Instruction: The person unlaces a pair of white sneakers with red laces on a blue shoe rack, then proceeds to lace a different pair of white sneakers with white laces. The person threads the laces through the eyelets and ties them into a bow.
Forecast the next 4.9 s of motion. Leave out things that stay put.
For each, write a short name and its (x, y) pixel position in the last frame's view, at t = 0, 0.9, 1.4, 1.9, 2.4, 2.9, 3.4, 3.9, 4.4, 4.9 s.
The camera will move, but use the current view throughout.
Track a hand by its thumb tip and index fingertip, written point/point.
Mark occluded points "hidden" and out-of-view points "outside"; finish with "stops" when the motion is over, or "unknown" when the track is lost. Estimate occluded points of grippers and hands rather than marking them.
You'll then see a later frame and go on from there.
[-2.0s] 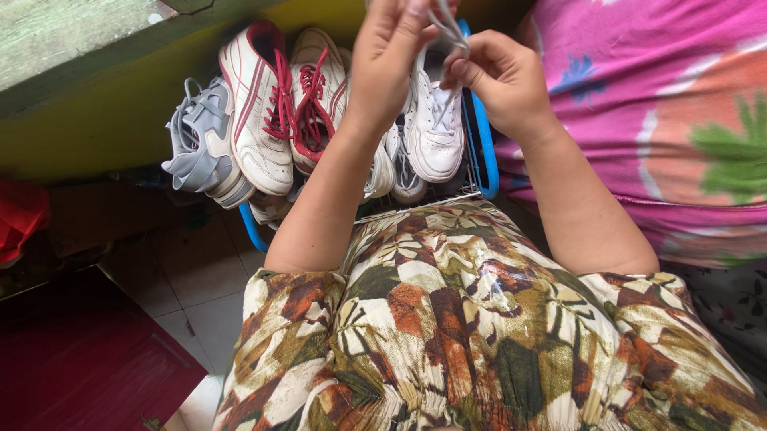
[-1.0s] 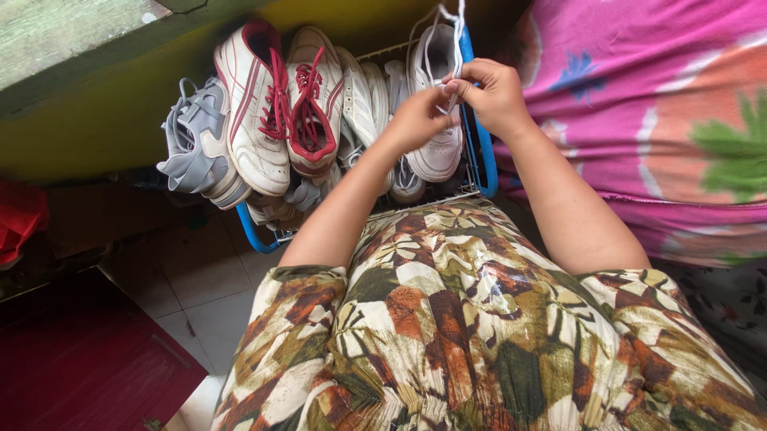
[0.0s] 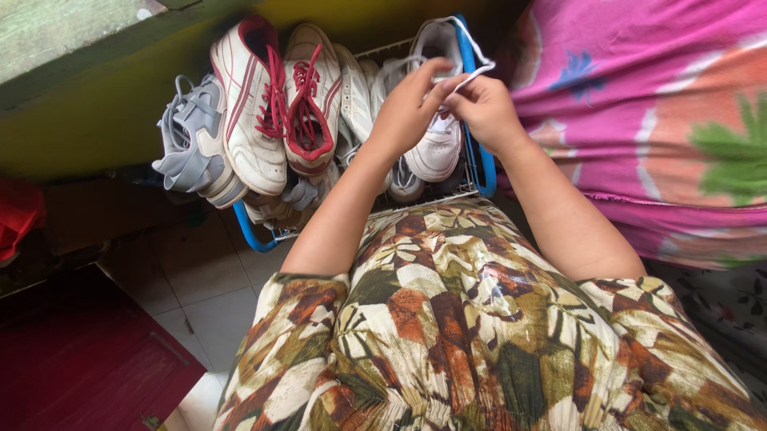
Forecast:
white sneaker: (435, 103) (435, 103) (435, 103) (435, 103) (445, 90) (443, 90) (438, 93) stops
white shoelace: (461, 81) (422, 105) (451, 109) (462, 127) (453, 132) (458, 123) (452, 127) (450, 137) (448, 134) (446, 131)
left hand: (450, 92)/(447, 84) (400, 74)/(433, 97) (444, 146)/(440, 162) (411, 110)/(407, 107) (436, 118)/(437, 113) (434, 122)/(435, 117) (439, 112)/(437, 108) (434, 118)/(438, 110) (435, 121)/(438, 113) (436, 123)/(432, 117)
right hand: (448, 96)/(442, 95) (436, 140)/(432, 139) (480, 70)/(461, 80) (476, 100)/(477, 102) (455, 124)/(460, 125) (470, 101)/(471, 112) (454, 117)/(460, 116) (449, 121)/(455, 124) (444, 122)/(452, 123) (453, 116)/(440, 103)

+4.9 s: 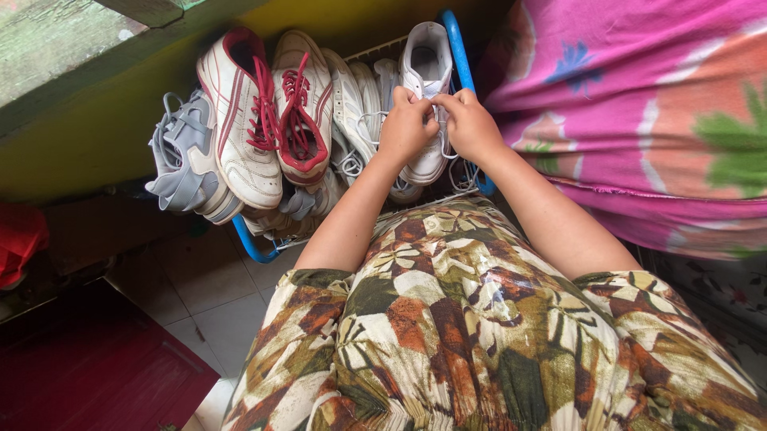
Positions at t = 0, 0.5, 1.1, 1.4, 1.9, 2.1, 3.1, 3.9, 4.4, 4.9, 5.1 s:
white shoelace: (443, 131) (442, 131) (428, 122) (383, 95) (391, 99) (386, 103) (426, 115) (402, 86) (436, 78) (434, 68) (432, 71)
left hand: (433, 123)/(429, 117) (430, 120)/(425, 115) (401, 95)/(400, 96) (292, 50)/(296, 51) (341, 29)/(349, 27) (336, 38)/(349, 39) (425, 116)/(420, 113) (369, 56)/(374, 53) (440, 156)/(392, 91) (442, 159)/(397, 91) (416, 93)/(381, 66)
right hand: (449, 116)/(436, 102) (448, 114)/(440, 109) (447, 123)/(440, 117) (444, 120)/(438, 115) (422, 113)/(426, 107) (432, 118)/(441, 115) (444, 112)/(443, 104) (424, 113)/(421, 102) (437, 79)/(437, 91) (434, 63)/(437, 66) (429, 87)/(429, 63)

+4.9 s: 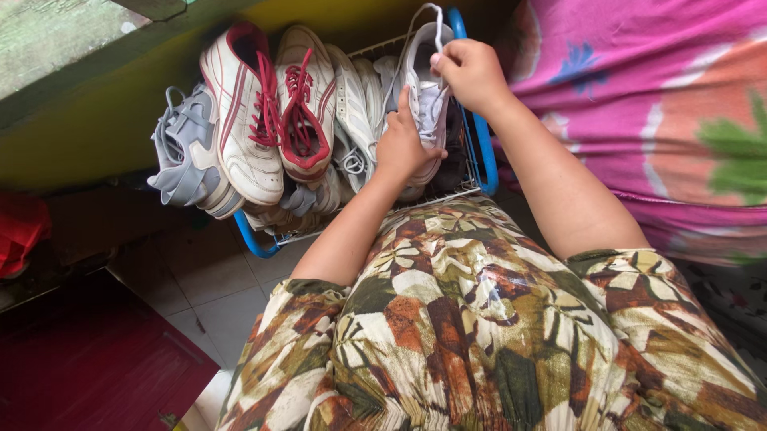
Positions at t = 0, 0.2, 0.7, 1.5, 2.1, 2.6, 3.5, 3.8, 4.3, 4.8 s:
white shoelace: (436, 66) (434, 69) (398, 115) (415, 126) (418, 117) (421, 115) (422, 118) (422, 118) (421, 116) (427, 103)
left hand: (443, 157)/(399, 88) (418, 91)/(383, 62) (356, 84)/(332, 14) (301, 47)/(325, 53) (395, 108)/(400, 111) (418, 114)/(414, 120) (403, 121)/(400, 122) (408, 122)/(403, 122) (416, 120)/(410, 122) (425, 102)/(412, 94)
right hand: (436, 60)/(439, 63) (431, 85)/(431, 60) (407, 139)/(413, 134) (435, 183)/(444, 180) (426, 124)/(426, 107) (428, 121)/(428, 121) (430, 117)/(429, 114) (427, 120)/(426, 117) (425, 124)/(424, 116) (435, 112)/(439, 119)

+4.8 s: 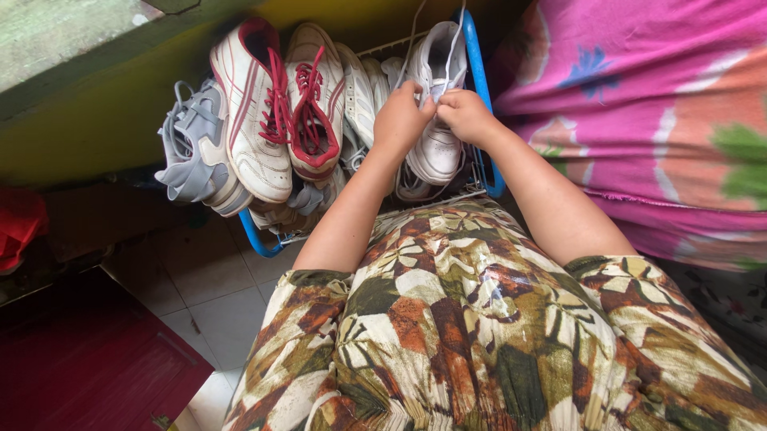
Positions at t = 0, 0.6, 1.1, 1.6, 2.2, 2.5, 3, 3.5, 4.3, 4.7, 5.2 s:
white shoelace: (434, 103) (458, 80) (445, 113) (441, 118) (437, 115) (435, 112) (443, 114) (439, 100) (437, 89) (446, 77) (449, 75)
left hand: (432, 102)/(418, 93) (424, 102)/(413, 74) (425, 157)/(406, 151) (413, 150)/(403, 146) (403, 125)/(397, 123) (397, 126)/(392, 121) (403, 121)/(397, 112) (402, 68)/(416, 71) (430, 78)/(408, 79) (431, 105)/(414, 92) (427, 107)/(409, 88)
right hand: (441, 112)/(444, 119) outside/(550, 7) (464, 158)/(467, 140) (460, 158)/(464, 153) (459, 159)/(458, 157) (459, 154)/(453, 160) (453, 164)/(456, 176) (446, 89)/(457, 89) (440, 84)/(445, 90) (455, 59)/(464, 61) (487, 26)/(471, 56)

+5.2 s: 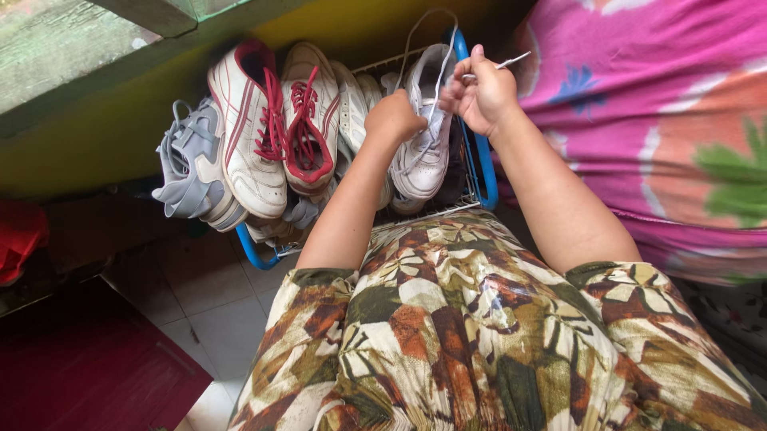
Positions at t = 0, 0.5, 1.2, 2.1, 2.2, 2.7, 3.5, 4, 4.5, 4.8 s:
white sneaker: (423, 123) (427, 124) (429, 120) (433, 119) stops
white shoelace: (442, 91) (438, 105) (441, 81) (435, 72) (439, 87) (442, 114) (459, 119) (460, 141) (452, 126) (446, 126)
left hand: (421, 121)/(404, 102) (415, 126)/(408, 102) (413, 114)/(405, 88) (444, 15)/(457, 21) (456, 21)/(461, 19) (359, 58)/(351, 81) (461, 132)/(460, 124) (437, 122)/(436, 115) stops
right hand: (479, 44)/(463, 72) (455, 98)/(457, 79) (463, 55)/(461, 54) (426, 78)/(427, 77) (428, 92)/(423, 89) (529, 19)/(519, 30) (473, 85)/(449, 102) (484, 93)/(475, 106) (455, 120)/(459, 121) (452, 126)/(456, 127)

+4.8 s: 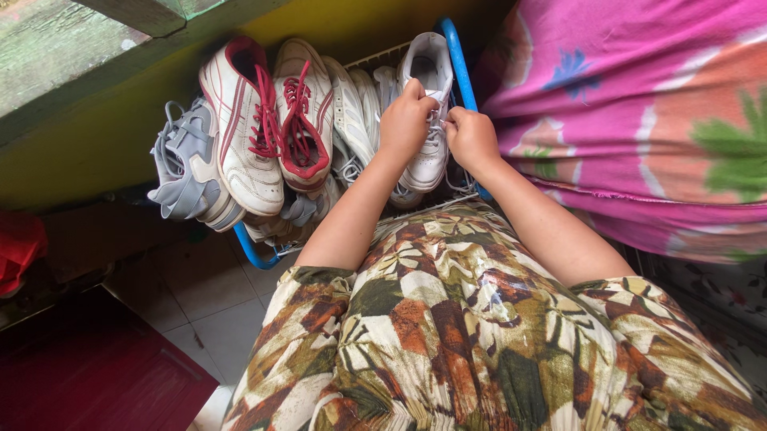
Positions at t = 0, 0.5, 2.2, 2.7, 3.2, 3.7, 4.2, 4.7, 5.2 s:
white shoelace: (440, 123) (440, 122) (431, 111) (419, 113) (431, 104) (398, 130) (407, 112) (407, 112) (398, 142)
left hand: (427, 115)/(434, 110) (429, 119)/(427, 117) (435, 152)/(401, 126) (437, 153)/(404, 128) (438, 151)/(406, 125) (379, 79)/(388, 81) (396, 77)/(389, 86) (384, 91)/(396, 121) (384, 94)/(391, 106)
right hand: (445, 124)/(450, 124) (441, 117)/(447, 103) (473, 11)/(468, 23) (420, 122)/(430, 117) (428, 99)/(433, 95) (426, 121)/(418, 113) (410, 120)/(405, 112) (415, 113)/(412, 120) (410, 193)/(410, 190)

